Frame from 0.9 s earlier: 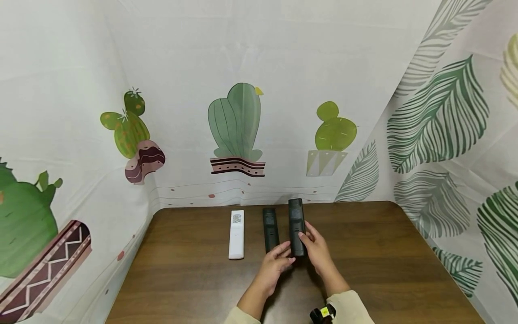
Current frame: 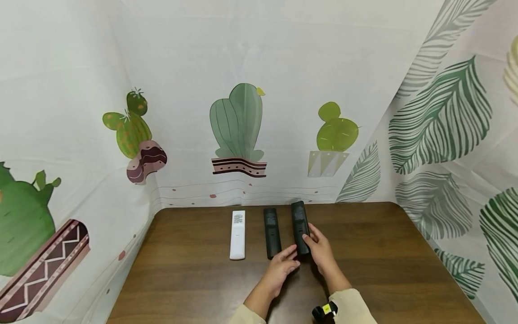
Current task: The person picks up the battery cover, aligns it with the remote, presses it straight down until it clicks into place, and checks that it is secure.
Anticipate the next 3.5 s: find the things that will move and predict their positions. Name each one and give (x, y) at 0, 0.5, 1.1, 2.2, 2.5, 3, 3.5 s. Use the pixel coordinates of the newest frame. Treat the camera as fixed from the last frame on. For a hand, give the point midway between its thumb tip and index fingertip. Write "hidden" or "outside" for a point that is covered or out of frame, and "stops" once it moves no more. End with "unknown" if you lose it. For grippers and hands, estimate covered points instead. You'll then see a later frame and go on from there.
left hand: (300, 256) (303, 259) (304, 261) (308, 262) stops
right hand: (309, 230) (310, 231) (309, 232) (312, 236) stops

